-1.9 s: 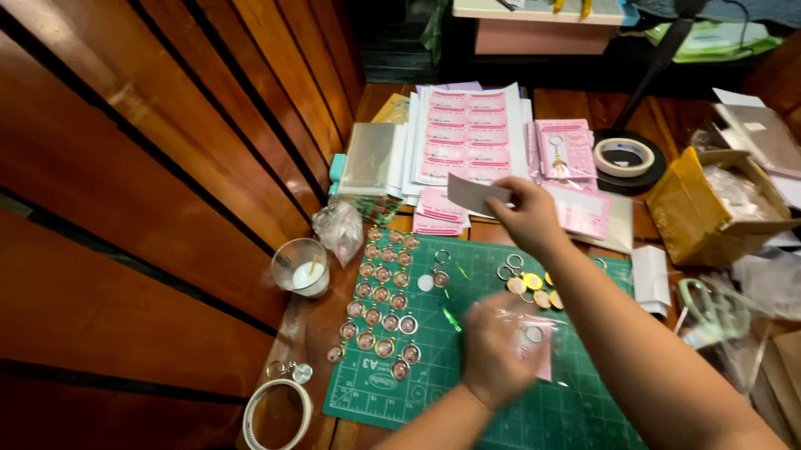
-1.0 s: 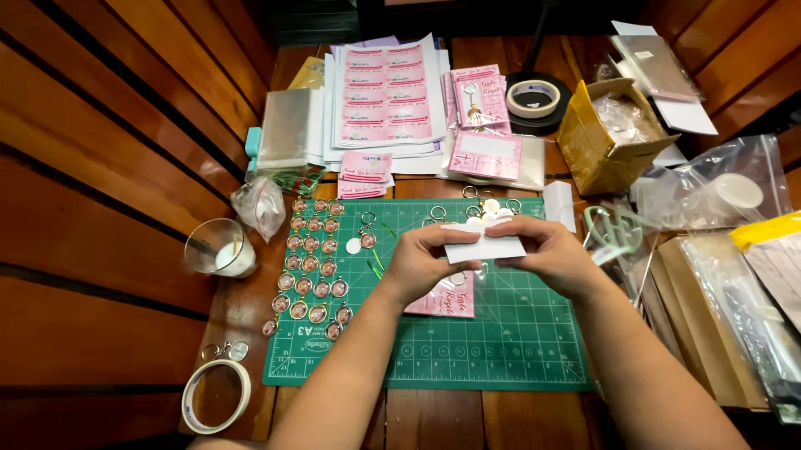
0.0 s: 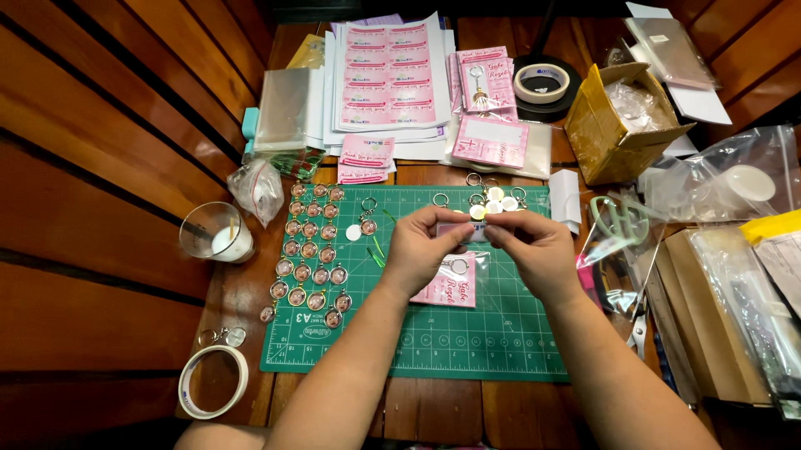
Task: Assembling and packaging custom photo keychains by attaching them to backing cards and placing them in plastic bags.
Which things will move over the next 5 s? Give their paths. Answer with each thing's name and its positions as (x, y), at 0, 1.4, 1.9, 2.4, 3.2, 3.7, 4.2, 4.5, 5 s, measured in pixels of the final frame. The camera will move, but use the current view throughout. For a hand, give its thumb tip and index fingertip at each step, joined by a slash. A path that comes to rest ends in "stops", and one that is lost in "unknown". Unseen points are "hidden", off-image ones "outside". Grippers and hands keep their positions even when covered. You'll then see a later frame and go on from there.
pink thank-you sticker label: (468, 233) (483, 250) (478, 257) (477, 257) (485, 257) (484, 257) (479, 256) (478, 258) (467, 235)
left hand: (472, 228)/(466, 217) (472, 250)/(470, 239) (467, 255)/(466, 248) (474, 259)/(475, 254) (475, 259)/(479, 254) (474, 263)/(461, 250) (442, 262)/(442, 236) (446, 254)/(447, 234) (463, 245)/(454, 212)
right hand: (483, 229)/(488, 216) (495, 248)/(494, 236) (495, 256)/(495, 245) (479, 261)/(486, 250) (498, 264)/(499, 240) (498, 266)/(501, 244) (497, 265)/(498, 241) (495, 267)/(493, 250) (477, 246)/(480, 242)

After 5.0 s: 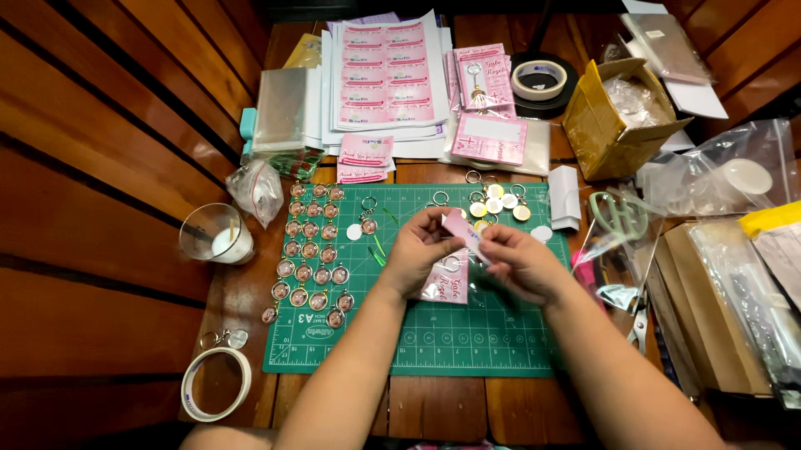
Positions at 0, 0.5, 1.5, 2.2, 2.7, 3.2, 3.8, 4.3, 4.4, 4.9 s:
pink thank-you sticker label: (467, 234) (473, 256) (481, 264) (485, 267) (485, 269) (485, 269) (487, 269) (487, 269) (486, 269) (480, 248)
left hand: (463, 243)/(454, 211) (481, 248)/(468, 229) (469, 231)/(469, 229) (473, 236)/(470, 234) (469, 238)/(469, 235) (471, 238)/(468, 236) (470, 239)/(469, 236) (469, 240)/(468, 237) (469, 241)/(468, 238) (468, 223)/(467, 222)
right hand: (477, 245)/(480, 240) (472, 236)/(473, 226) (472, 228)/(474, 227) (471, 233)/(474, 232) (471, 238)/(474, 234) (469, 237)/(474, 235) (470, 237)/(473, 236) (469, 238)/(474, 236) (469, 240)/(474, 236) (471, 222)/(475, 220)

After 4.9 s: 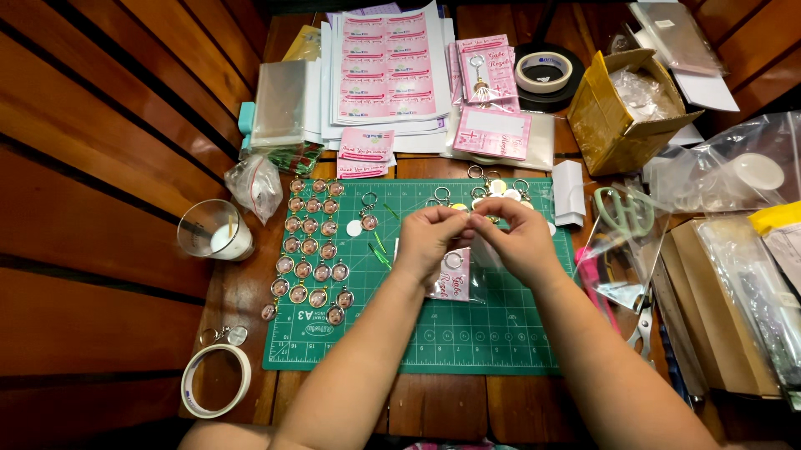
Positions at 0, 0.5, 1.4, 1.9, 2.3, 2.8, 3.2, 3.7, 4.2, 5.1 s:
pink thank-you sticker label: (481, 244) (471, 217) (465, 247) (505, 241) (537, 247) (528, 261) (499, 269) (497, 267) stops
left hand: (469, 219)/(468, 218) (487, 227)/(474, 220) (470, 228)/(470, 222) (483, 244)/(478, 244) (473, 300)/(474, 271) (489, 292)/(484, 261) (473, 301)/(474, 259) (470, 287)/(472, 259) stops
right hand: (472, 217)/(476, 215) (488, 209)/(488, 216) (484, 238)/(481, 202) (505, 225)/(517, 213) (539, 236)/(551, 225) (520, 253)/(524, 239) (496, 261)/(496, 246) (493, 259)/(494, 245) stops

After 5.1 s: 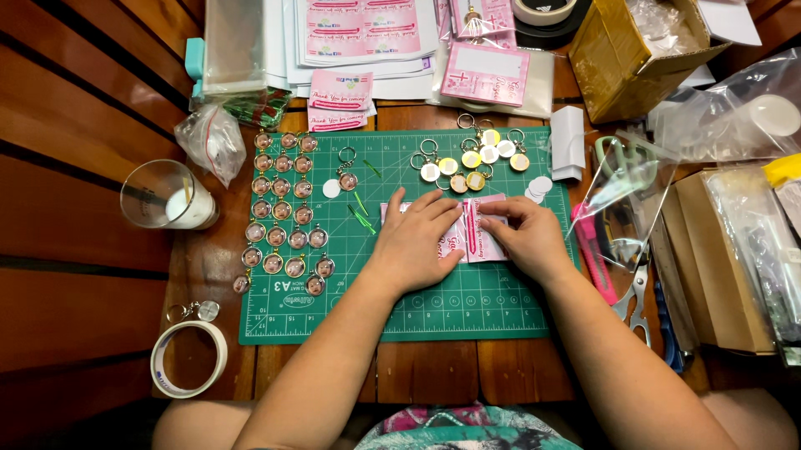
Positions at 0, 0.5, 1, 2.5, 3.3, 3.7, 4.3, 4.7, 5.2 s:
pink thank-you sticker label: (484, 229) (485, 228) (485, 228) (485, 229) (486, 227) (485, 228) (488, 228) (488, 229) (487, 210)
left hand: (461, 254)/(461, 214) (461, 254)/(462, 213) (459, 254)/(461, 214) (460, 254)/(462, 214) (468, 242)/(468, 217) (472, 239)/(466, 204) (475, 268)/(467, 202) (484, 295)/(467, 211) (422, 231)/(409, 207)
right hand: (481, 222)/(482, 205) (483, 221)/(481, 205) (482, 222)/(481, 205) (482, 222)/(479, 205) (483, 222)/(481, 206) (481, 221)/(480, 206) (494, 220)/(488, 208) (508, 229)/(503, 219) (494, 217)/(495, 182)

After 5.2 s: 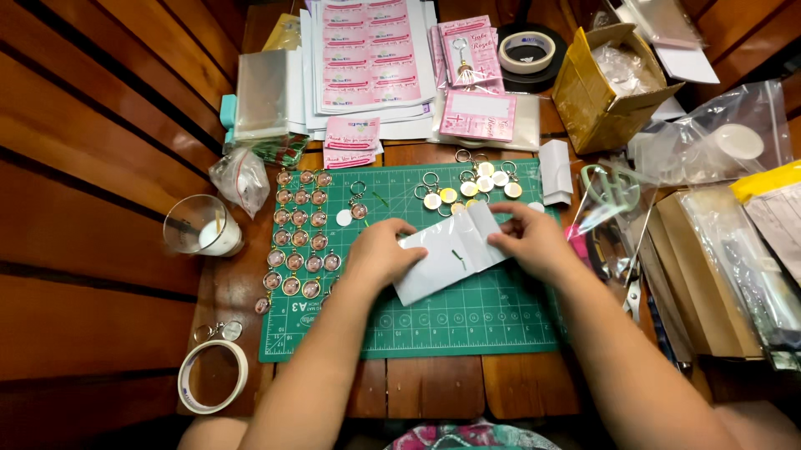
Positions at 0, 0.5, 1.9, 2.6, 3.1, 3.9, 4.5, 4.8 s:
pink thank-you sticker label: (483, 234) (479, 241) (488, 246) (488, 246) (488, 246) (473, 250) stops
white sticker backing paper: hidden (478, 226) (589, 102) (554, 169) stops
left hand: (424, 254)/(413, 233) (470, 242)/(465, 228) (485, 279)/(473, 247) (485, 280)/(474, 248) (485, 278)/(472, 242) (465, 268)/(461, 250) (459, 258)/(457, 247) (460, 253)/(466, 244)
right hand: (490, 240)/(490, 209) (489, 241)/(489, 223) (599, 124)/(623, 69) (553, 181)/(569, 176) (506, 237)/(494, 222) (481, 257)/(472, 243) (478, 257)/(471, 249) (477, 257)/(471, 250)

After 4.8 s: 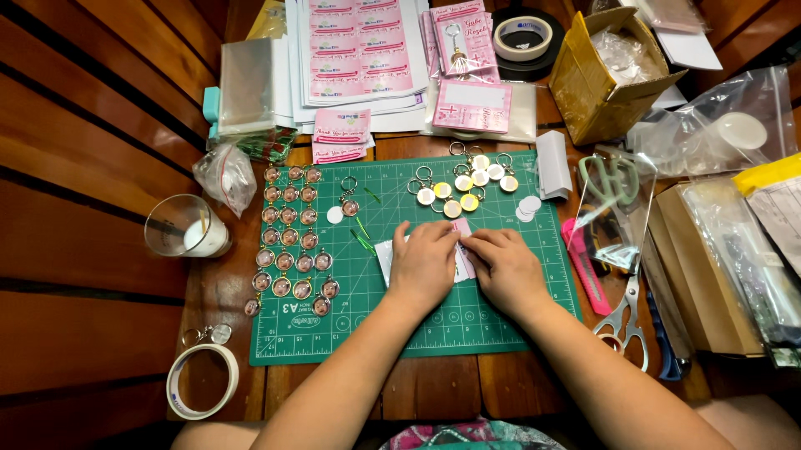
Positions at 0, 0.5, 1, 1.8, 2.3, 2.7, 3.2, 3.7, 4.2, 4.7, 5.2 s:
pink thank-you sticker label: (464, 247) (469, 248) (466, 248) (467, 249) (468, 252) (469, 249) (471, 250) (467, 249) (467, 250) (470, 261) (534, 199)
bagged keychain on pink backing card: (423, 257) (423, 257) (423, 257) (423, 257) (423, 257) (423, 257) (423, 257) (423, 257) (428, 260) (435, 287) (498, 213)
left hand: (454, 249)/(460, 240) (465, 248)/(459, 241) (478, 238)/(441, 213) (477, 238)/(447, 210) (468, 217)/(435, 202) (476, 233)/(433, 198) (475, 224)/(426, 190) (472, 228)/(429, 200) (462, 250)/(437, 216) (457, 276)/(444, 242) (414, 221)/(404, 214)
right hand: (472, 253)/(465, 246) (485, 290)/(469, 274) (494, 303)/(470, 277) (494, 303)/(470, 278) (495, 302)/(471, 280) (484, 294)/(472, 270) (482, 295)/(473, 276) (469, 274)/(465, 259) (485, 273)/(486, 261) (466, 257)/(471, 250) (515, 203)/(520, 196)

